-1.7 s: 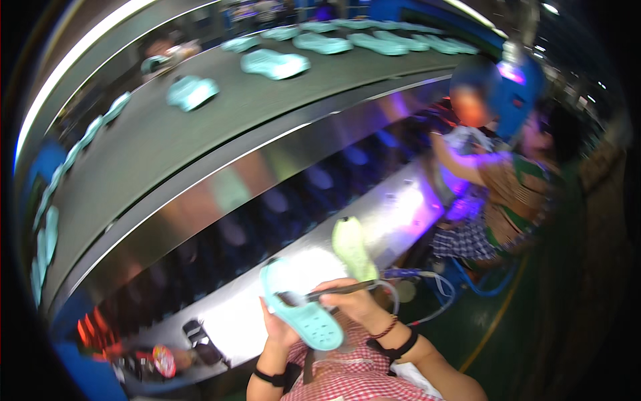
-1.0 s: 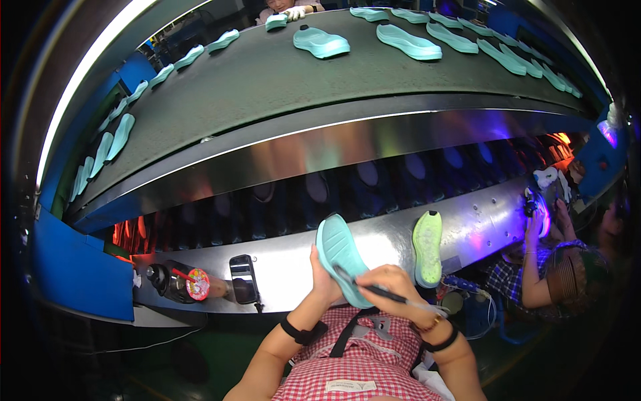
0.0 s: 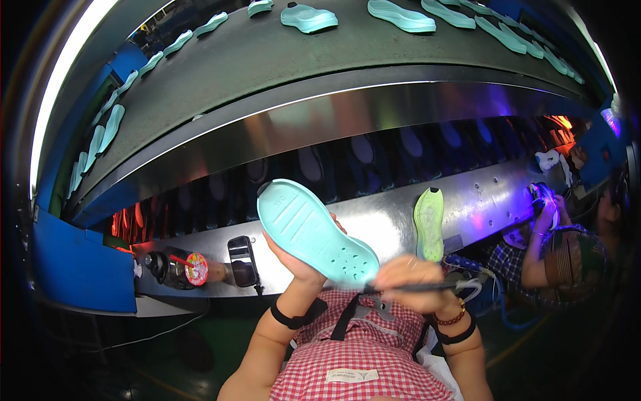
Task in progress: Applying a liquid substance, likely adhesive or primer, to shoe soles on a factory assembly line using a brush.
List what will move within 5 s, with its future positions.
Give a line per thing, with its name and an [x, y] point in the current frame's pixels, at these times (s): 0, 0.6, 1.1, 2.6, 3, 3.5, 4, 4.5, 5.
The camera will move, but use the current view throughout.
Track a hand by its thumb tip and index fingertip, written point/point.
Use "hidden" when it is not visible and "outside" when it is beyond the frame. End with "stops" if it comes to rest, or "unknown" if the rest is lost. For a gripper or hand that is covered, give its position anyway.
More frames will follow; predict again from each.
black-handled glue brush: [406, 288] [394, 269] [401, 271] [410, 270] [396, 288] [366, 260] [366, 298] [374, 301] [379, 283]
turquoise shoe sole: [314, 236] [314, 229] [311, 229] [362, 246] [340, 244] [334, 245] [320, 235] [312, 226] [305, 224]
left hand: [265, 232]/[317, 204] [262, 229]/[312, 199] [258, 226]/[312, 199] [322, 236]/[348, 243] [284, 238]/[322, 240] [292, 227]/[345, 218] [278, 221]/[333, 202] [266, 221]/[322, 197] [256, 225]/[320, 201]
right hand: [382, 299]/[376, 289] [385, 281]/[382, 270] [384, 286]/[380, 272] [402, 289]/[392, 282] [391, 294]/[384, 284] [362, 268]/[359, 258] [356, 291]/[350, 280] [369, 299]/[361, 286] [376, 289]/[372, 276]

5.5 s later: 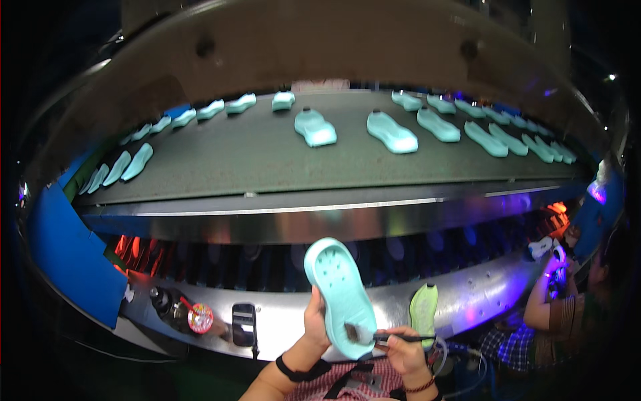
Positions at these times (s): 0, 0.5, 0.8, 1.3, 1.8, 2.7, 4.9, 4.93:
black-handled glue brush: [387, 337] [382, 343] [380, 342] [376, 345] [377, 345] [379, 347] [401, 366] [402, 365]
turquoise shoe sole: [340, 298] [339, 309] [338, 307] [336, 310] [338, 311] [339, 311] [385, 327] [383, 326]
left hand: [309, 287]/[345, 278] [319, 298]/[340, 291] [319, 300]/[338, 293] [319, 302]/[337, 293] [319, 304]/[338, 295] [318, 306]/[341, 293] [371, 314]/[383, 316] [369, 315]/[382, 317]
right hand: [389, 341]/[387, 333] [375, 350]/[368, 341] [373, 349]/[366, 340] [372, 351]/[367, 341] [374, 352]/[368, 342] [381, 346]/[377, 340] [405, 363]/[391, 359] [406, 362]/[392, 359]

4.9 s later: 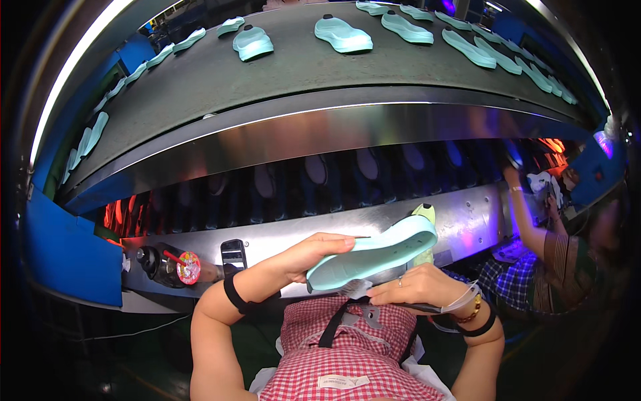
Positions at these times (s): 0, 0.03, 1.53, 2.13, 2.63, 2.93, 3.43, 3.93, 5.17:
black-handled glue brush: [393, 303] [394, 301] [375, 247] [380, 255] [379, 249] [421, 258] [399, 250] [404, 257] [404, 260]
turquoise shoe sole: [373, 255] [370, 254] [344, 238] [351, 240] [338, 234] [240, 197] [105, 120] stops
turquoise shoe sole: [252, 42] [252, 42] [252, 42] [252, 42] [252, 42] [252, 42] [252, 42] [219, 39] [393, 51]
left hand: [355, 238]/[371, 239] [354, 239]/[370, 240] [323, 237]/[341, 240] [333, 242]/[348, 245] [323, 238]/[338, 235] [204, 224]/[239, 197] [110, 122]/[131, 109] [228, 61]/[211, 45] [399, 49]/[388, 38]
right hand: [397, 298]/[381, 294] [398, 298]/[383, 294] [373, 255]/[369, 247] [375, 263]/[373, 257] [378, 250]/[376, 241] [435, 262]/[420, 253] [409, 252]/[401, 244] [412, 257]/[408, 249] [408, 259]/[400, 254]

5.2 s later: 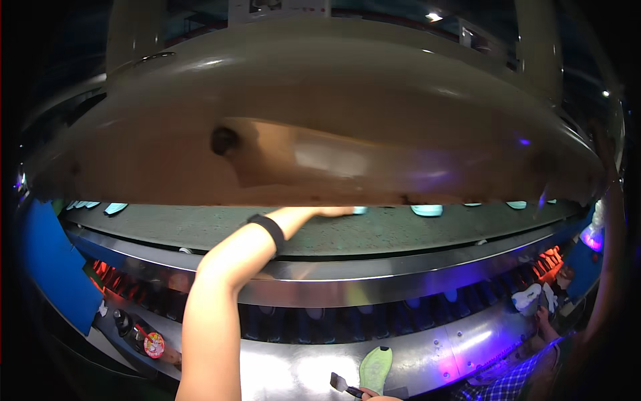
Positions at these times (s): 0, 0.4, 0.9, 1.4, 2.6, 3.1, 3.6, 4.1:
black-handled glue brush: [357, 392] [362, 385] [367, 380] [346, 382] [317, 373] outside outside outside
turquoise shoe sole: [351, 210] [305, 219] [247, 266] [292, 372] [285, 370] [273, 356] [245, 342] [247, 342]
left hand: [357, 207]/[353, 192] [299, 250]/[295, 241] [228, 313]/[235, 288] [267, 352]/[309, 365] [261, 347]/[301, 354] [249, 339]/[293, 347] [210, 334]/[258, 324] [214, 328]/[267, 327]
right hand: [360, 391]/[354, 386] [364, 386]/[354, 381] [373, 380]/[361, 376] [346, 387]/[349, 375] [303, 382]/[303, 372] [294, 400]/[288, 391] outside/[296, 399] outside/[301, 395]

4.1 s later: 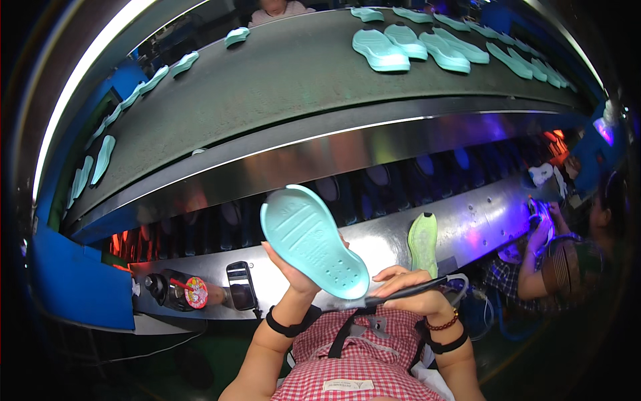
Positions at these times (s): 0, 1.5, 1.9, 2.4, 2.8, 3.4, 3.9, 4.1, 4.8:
black-handled glue brush: [391, 295] [407, 324] [367, 307] [390, 305] [383, 315] [380, 304] [373, 331] [376, 315] [396, 296]
turquoise shoe sole: [312, 242] [327, 274] [333, 267] [323, 266] [313, 257] [332, 234] [347, 233] [368, 267] [348, 273]
left hand: [262, 241]/[323, 216] [292, 242]/[338, 250] [293, 252]/[344, 240] [278, 250]/[325, 229] [275, 246]/[318, 222] [297, 255]/[338, 237] [304, 239]/[345, 232] [340, 253]/[364, 258] [333, 264]/[350, 264]
right hand: [384, 301]/[379, 289] [397, 327]/[394, 315] [367, 310]/[363, 301] [369, 315]/[366, 304] [376, 322]/[371, 312] [368, 308]/[363, 297] [365, 332]/[359, 323] [382, 318]/[369, 311] [400, 302]/[388, 295]

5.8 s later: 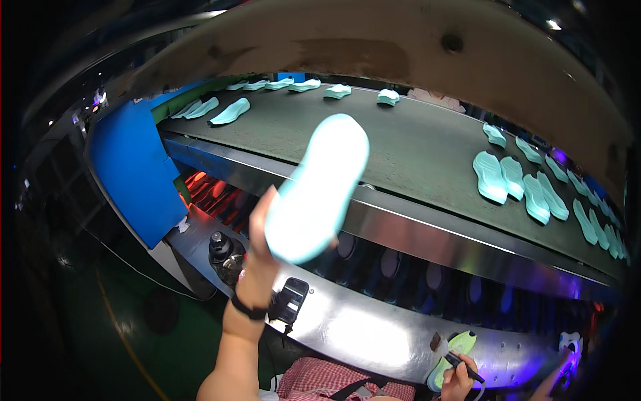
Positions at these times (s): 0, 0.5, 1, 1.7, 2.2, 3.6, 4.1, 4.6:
black-handled glue brush: [457, 362] [457, 352] [451, 363] [460, 364] [427, 359] [431, 366] [426, 378] [427, 381]
turquoise shoe sole: [317, 188] [262, 112] stops
turquoise shoe sole: [490, 177] [490, 177] [485, 169] [402, 335] [399, 342] [402, 334] [404, 325] [403, 309]
left hand: [274, 192]/[319, 186] [433, 196]/[430, 173] [484, 201]/[481, 182] [390, 320]/[418, 334] [383, 318]/[408, 333] [383, 307]/[414, 319] [377, 301]/[419, 313] [361, 287]/[415, 293]
right hand: [457, 367]/[455, 356] [463, 356]/[465, 346] [457, 366]/[463, 353] [465, 368]/[469, 356] [424, 364]/[427, 355] [421, 369]/[422, 361] [417, 375]/[419, 365] [417, 382]/[421, 371]

